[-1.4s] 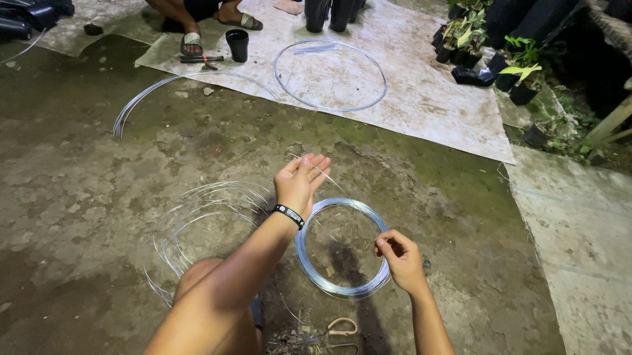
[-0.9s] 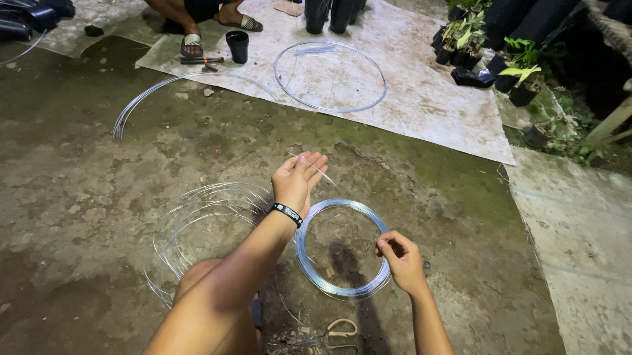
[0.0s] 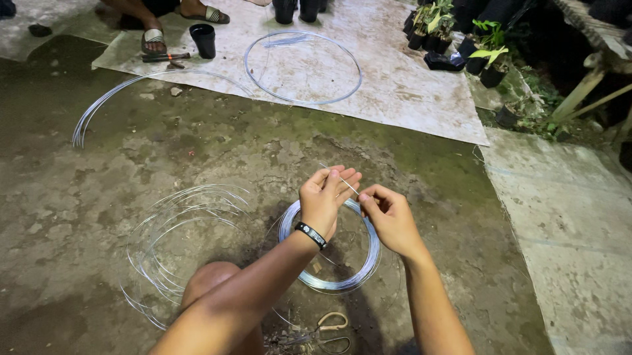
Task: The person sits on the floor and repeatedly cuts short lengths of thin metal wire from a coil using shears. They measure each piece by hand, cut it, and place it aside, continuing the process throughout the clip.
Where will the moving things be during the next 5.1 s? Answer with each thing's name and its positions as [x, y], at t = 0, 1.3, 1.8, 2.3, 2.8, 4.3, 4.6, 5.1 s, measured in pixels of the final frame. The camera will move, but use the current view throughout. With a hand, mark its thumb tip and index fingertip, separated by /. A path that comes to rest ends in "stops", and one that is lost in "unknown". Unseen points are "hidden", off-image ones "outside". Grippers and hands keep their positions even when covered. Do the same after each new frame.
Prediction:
thin metal wire strand: [359, 196] [358, 199] [361, 198] [356, 199] [350, 204] [359, 211] stops
left hand: [333, 171]/[343, 169] [323, 167]/[323, 163] [327, 168]/[326, 163] [310, 159]/[309, 155] [294, 152]/[292, 147] [356, 211]/[356, 212] [337, 191]/[337, 194] [316, 177]/[317, 179]
right hand: [362, 197]/[359, 203] [360, 203]/[358, 207] [362, 202]/[360, 206] [364, 208]/[359, 214] [361, 217]/[355, 224] stops

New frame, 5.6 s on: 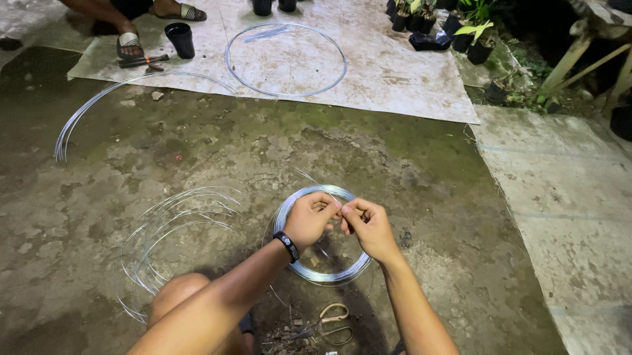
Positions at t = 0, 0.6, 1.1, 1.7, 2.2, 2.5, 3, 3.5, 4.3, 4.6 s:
left hand: [337, 205]/[337, 208] [299, 172]/[302, 173] [335, 205]/[335, 206] [309, 178]/[311, 181] [332, 203]/[333, 204] [333, 204]/[334, 207] [300, 172]/[303, 175] [335, 201]/[338, 203] [299, 166]/[302, 171] [304, 170]/[307, 172]
right hand: [345, 208]/[340, 214] [343, 213]/[339, 219] [344, 209]/[339, 215] [338, 214]/[334, 220] [340, 212]/[335, 218] [339, 212]/[334, 217] [341, 213]/[336, 220] [344, 211]/[339, 216] [334, 217]/[331, 223] [338, 215]/[334, 221]

